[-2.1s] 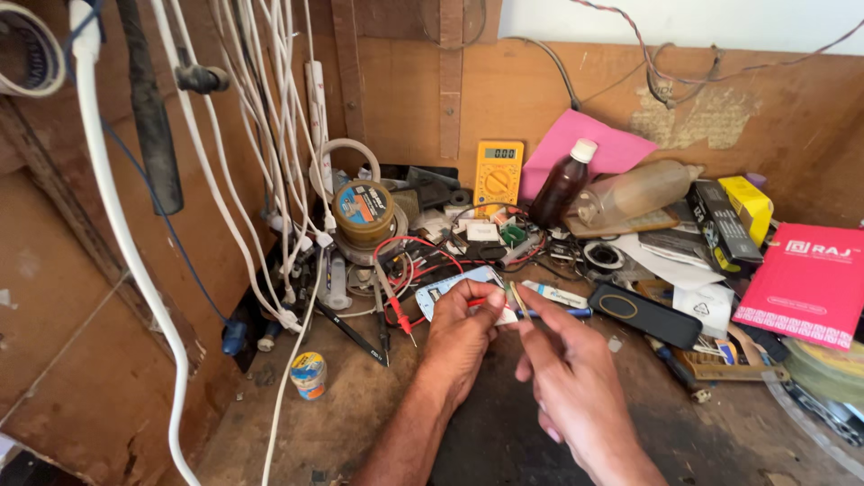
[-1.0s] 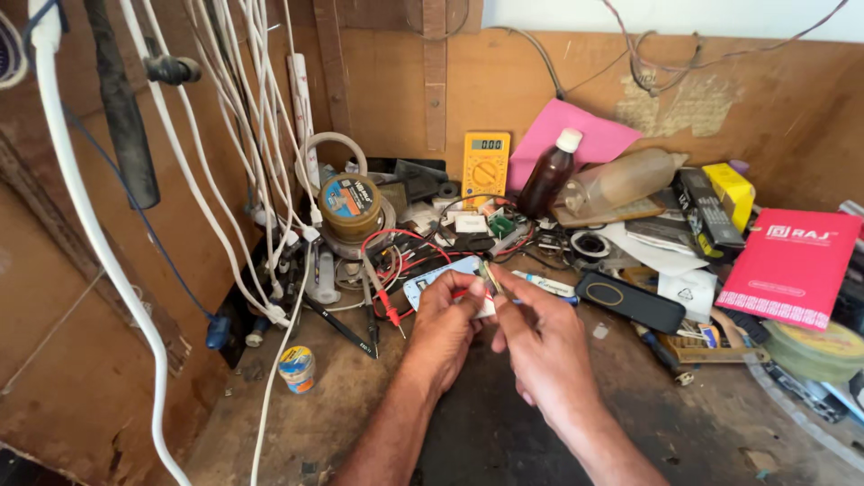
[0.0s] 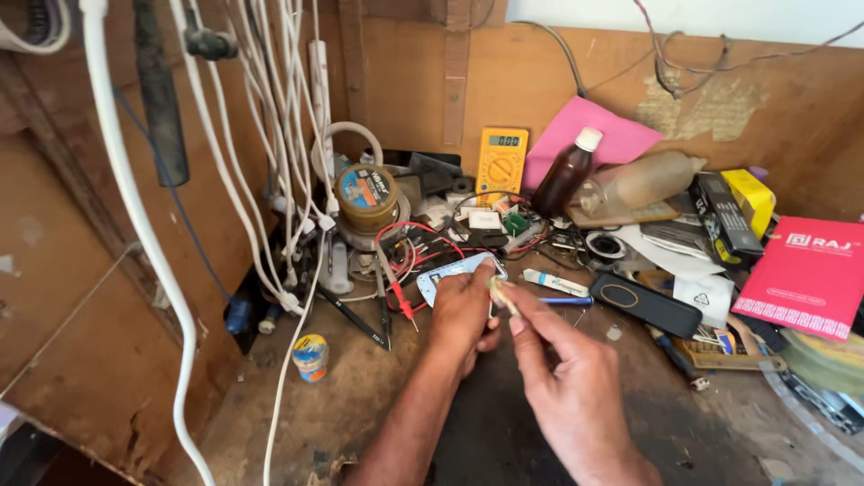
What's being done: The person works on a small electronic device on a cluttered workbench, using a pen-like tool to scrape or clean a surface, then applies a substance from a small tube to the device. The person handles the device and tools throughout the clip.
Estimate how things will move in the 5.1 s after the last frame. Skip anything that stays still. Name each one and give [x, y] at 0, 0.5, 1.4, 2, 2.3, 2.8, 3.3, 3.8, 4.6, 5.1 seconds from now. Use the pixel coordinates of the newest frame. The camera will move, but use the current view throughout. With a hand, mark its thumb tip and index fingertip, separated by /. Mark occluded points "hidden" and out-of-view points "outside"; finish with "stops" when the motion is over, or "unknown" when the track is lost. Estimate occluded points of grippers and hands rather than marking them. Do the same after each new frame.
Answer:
green and white toothbrush: [528, 331] [530, 324] [551, 326] [549, 329] [537, 329] [552, 320] [529, 342] [546, 328] [542, 321] [547, 321]
left hand: [486, 259]/[490, 293] [497, 275]/[506, 294] [501, 273]/[497, 296] [499, 281]/[497, 302] [497, 281]/[498, 299] [500, 273]/[501, 298] [496, 271]/[499, 301] [491, 275]/[498, 295] [495, 271]/[501, 297] [497, 268]/[506, 294]
right hand: [524, 320]/[522, 284] [521, 313]/[521, 280] [539, 317]/[535, 286] [536, 316]/[533, 282] [526, 322]/[522, 289] [539, 321]/[539, 282] [520, 330]/[519, 293] [529, 323]/[526, 290] [528, 320]/[524, 287] [535, 313]/[533, 281]

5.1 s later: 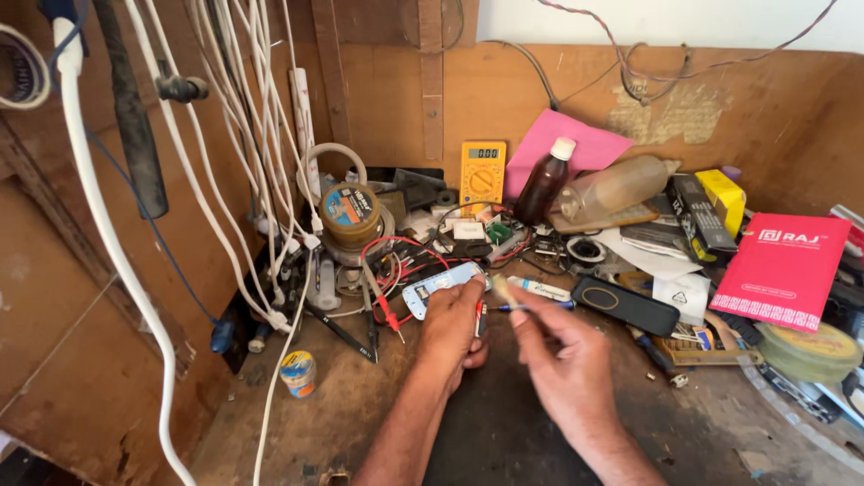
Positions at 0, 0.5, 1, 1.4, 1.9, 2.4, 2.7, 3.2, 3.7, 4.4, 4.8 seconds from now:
red and white phone battery: [479, 319] [483, 302] [482, 303] [487, 306] [482, 304] [487, 300] [488, 300] [487, 304] [488, 307] [477, 308] [479, 315]
green and white toothbrush: [528, 324] [545, 329] [521, 328] [524, 333] [532, 336] [525, 349] [534, 349] [530, 348] [539, 346] [519, 335] [518, 342]
left hand: [478, 274]/[489, 300] [485, 283]/[487, 285] [487, 293]/[480, 294] [495, 299]/[488, 300] [489, 296]/[485, 295] [494, 295]/[492, 290] [492, 293]/[490, 288] [498, 296]/[494, 294] [486, 282]/[493, 291] stops
right hand: [515, 317]/[512, 285] [540, 318]/[537, 283] [511, 315]/[506, 282] [516, 301]/[511, 276] [526, 313]/[518, 285] [522, 321]/[514, 294] [527, 317]/[522, 287] [520, 319]/[515, 290] [534, 314]/[529, 286] [507, 332]/[501, 300] [508, 327]/[504, 293]

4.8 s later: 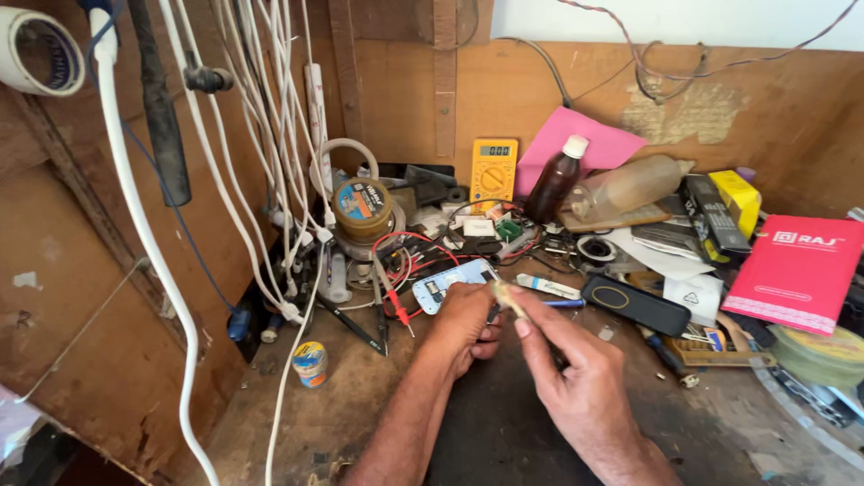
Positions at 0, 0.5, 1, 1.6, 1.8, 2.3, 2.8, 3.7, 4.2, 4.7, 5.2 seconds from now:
red and white phone battery: [493, 313] [494, 311] [491, 310] [493, 311] [493, 311] [494, 312] [497, 304] [497, 296] [492, 297] stops
green and white toothbrush: [537, 335] [559, 326] [561, 332] [580, 345] [615, 373] stops
small thin metal blade: hidden hidden hidden hidden hidden hidden hidden [530, 299] [502, 288] stops
left hand: [501, 286]/[501, 304] [503, 288]/[494, 303] [499, 284]/[495, 302] [484, 271]/[493, 303] [482, 269]/[494, 304] [483, 268]/[496, 303] [493, 269]/[500, 301] [492, 283]/[496, 282] stops
right hand: [523, 324]/[520, 290] [545, 324]/[544, 290] [539, 326]/[538, 293] [578, 338]/[584, 331] [698, 323]/[700, 319] [696, 334]/[710, 330] [716, 319]/[717, 319] [542, 296]/[541, 289] [518, 300]/[512, 288] stops

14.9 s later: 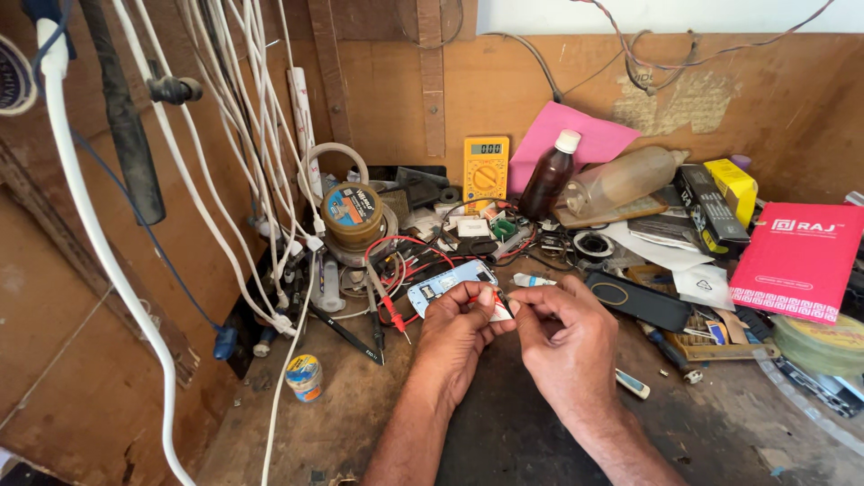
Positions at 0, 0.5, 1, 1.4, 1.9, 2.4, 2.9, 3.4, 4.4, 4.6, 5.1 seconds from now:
red and white phone battery: [495, 309] [497, 309] [494, 307] [486, 307] [492, 307] [493, 308] [493, 308] [482, 289] [530, 293] [545, 288] [542, 291]
left hand: [489, 288]/[496, 292] [491, 288]/[498, 292] [487, 287]/[493, 289] [485, 289]/[487, 288] [488, 285]/[493, 292] [487, 286]/[496, 291] [487, 286]/[496, 289] [471, 278]/[479, 271] [511, 292]/[512, 279] [464, 271]/[464, 258] [462, 305]/[441, 269]
right hand: [521, 307]/[517, 293] [524, 306]/[520, 293] [521, 306]/[514, 292] [522, 304]/[518, 293] [512, 308]/[512, 296] [512, 308]/[511, 294] [512, 308]/[509, 294] [546, 306]/[546, 294] [522, 304]/[535, 292] [542, 293]/[547, 290] [542, 294]/[541, 287]

